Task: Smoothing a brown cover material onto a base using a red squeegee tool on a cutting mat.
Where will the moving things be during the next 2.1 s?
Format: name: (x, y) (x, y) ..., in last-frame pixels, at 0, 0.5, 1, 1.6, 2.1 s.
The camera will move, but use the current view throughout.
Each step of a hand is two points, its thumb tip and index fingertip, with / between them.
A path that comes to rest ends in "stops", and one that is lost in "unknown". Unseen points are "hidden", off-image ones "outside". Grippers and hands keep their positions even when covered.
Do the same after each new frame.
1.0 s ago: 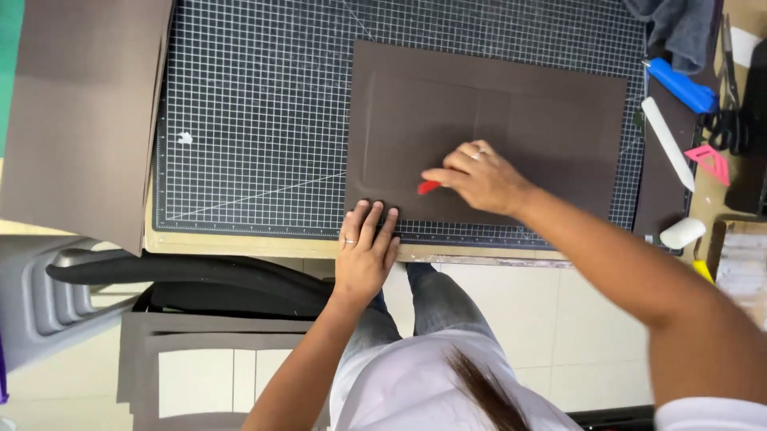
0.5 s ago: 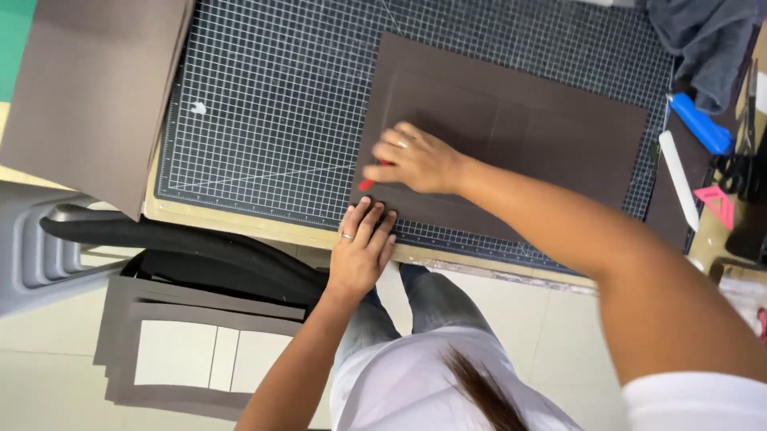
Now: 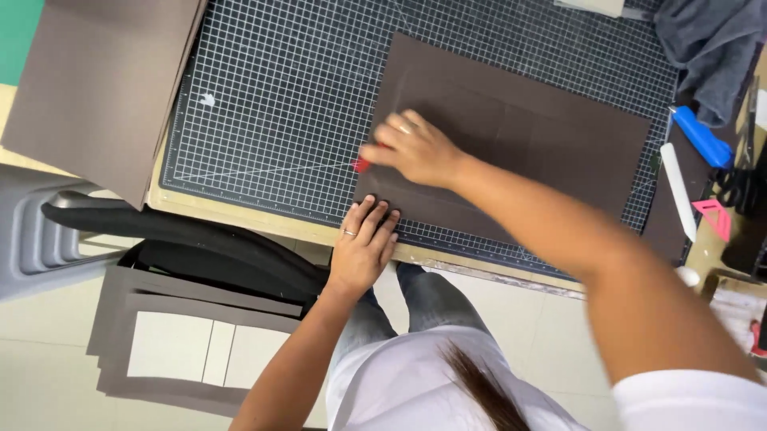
red squeegee: (363, 163) (405, 53) (461, 61) (514, 58) (715, 200)
left hand: (397, 233)/(400, 212) (397, 236)/(398, 214) (397, 231)/(400, 211) (427, 230)/(429, 206) (437, 188)/(424, 155)
right hand: (380, 156)/(365, 153) (417, 65)/(410, 36) (473, 73)/(469, 43) (519, 76)/(525, 39) (706, 200)/(751, 193)

